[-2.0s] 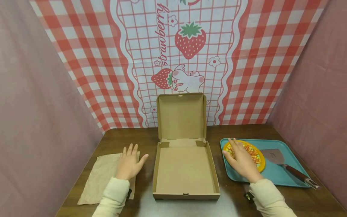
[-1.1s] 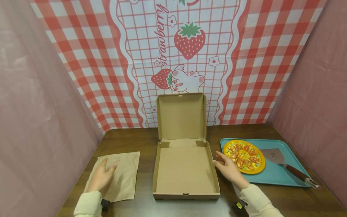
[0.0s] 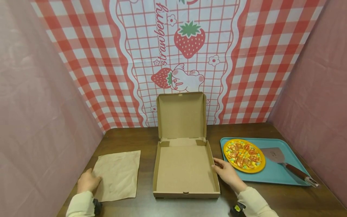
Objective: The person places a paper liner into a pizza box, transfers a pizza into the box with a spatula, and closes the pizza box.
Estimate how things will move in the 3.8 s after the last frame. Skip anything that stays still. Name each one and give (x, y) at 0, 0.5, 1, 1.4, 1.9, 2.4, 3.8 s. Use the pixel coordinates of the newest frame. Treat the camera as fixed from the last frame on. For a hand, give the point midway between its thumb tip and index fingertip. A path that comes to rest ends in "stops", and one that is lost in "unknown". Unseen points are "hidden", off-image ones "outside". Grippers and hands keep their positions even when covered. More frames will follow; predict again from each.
brown paper liner: (113, 175) (116, 174) (116, 174) (115, 173) (115, 169) (119, 159) (162, 152)
left hand: (99, 172) (98, 174) (97, 175) (97, 175) (98, 171) (101, 163) (142, 153)

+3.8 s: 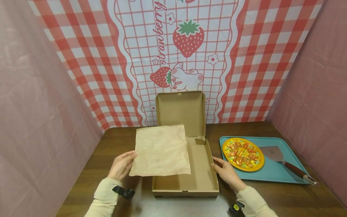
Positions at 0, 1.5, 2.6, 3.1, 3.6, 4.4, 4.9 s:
brown paper liner: (161, 151) (181, 162) (183, 166) stops
left hand: (141, 152) (162, 156) (164, 158) (165, 164) (166, 166) (165, 162) (177, 154)

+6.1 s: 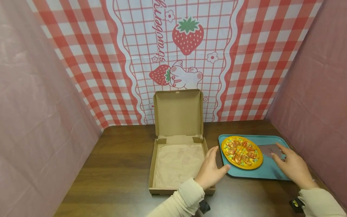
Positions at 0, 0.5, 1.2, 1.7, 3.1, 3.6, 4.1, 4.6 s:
metal spatula with wooden handle: (280, 159) (280, 159) (282, 161) (283, 161) hidden hidden hidden (283, 167)
left hand: (226, 154) (241, 165) (233, 165) stops
right hand: (275, 147) (290, 154) (295, 163) (297, 167) unknown

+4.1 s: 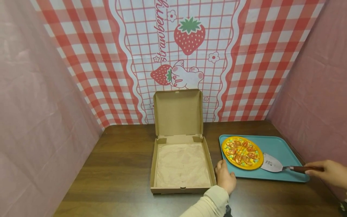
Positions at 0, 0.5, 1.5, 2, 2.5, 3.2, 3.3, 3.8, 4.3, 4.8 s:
metal spatula with wooden handle: hidden (284, 167) (270, 162) (267, 162) (264, 161) (265, 161) (265, 161) (266, 162) (269, 162) (272, 160)

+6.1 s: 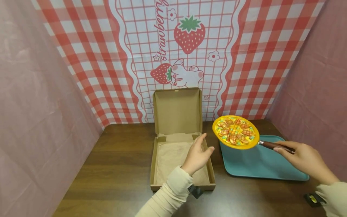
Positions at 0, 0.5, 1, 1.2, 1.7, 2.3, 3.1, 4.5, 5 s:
yellow toy pizza: (236, 132) (223, 132) (207, 135) (201, 138) (191, 144) (184, 154) (180, 159) stops
metal spatula with wooden handle: (262, 143) (249, 141) (232, 142) (226, 143) (215, 147) (207, 154) (203, 158) stops
left hand: (212, 139) (178, 134) (158, 142) (156, 147) (157, 153) stops
right hand: (275, 145) (261, 143) (243, 142) (237, 144) (226, 148) (217, 153) (212, 156) (214, 159) (214, 159)

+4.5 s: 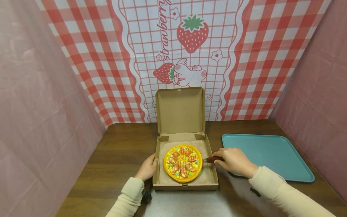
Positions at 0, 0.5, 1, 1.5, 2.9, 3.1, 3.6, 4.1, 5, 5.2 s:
metal spatula with wooden handle: (207, 160) (207, 159) (207, 157) (211, 154) (214, 147) (214, 147) (216, 143) (228, 141) (276, 153) (279, 157)
right hand: (216, 159) (217, 159) (218, 157) (221, 154) (224, 149) (225, 148) (227, 145) (239, 143) (288, 155) (292, 159)

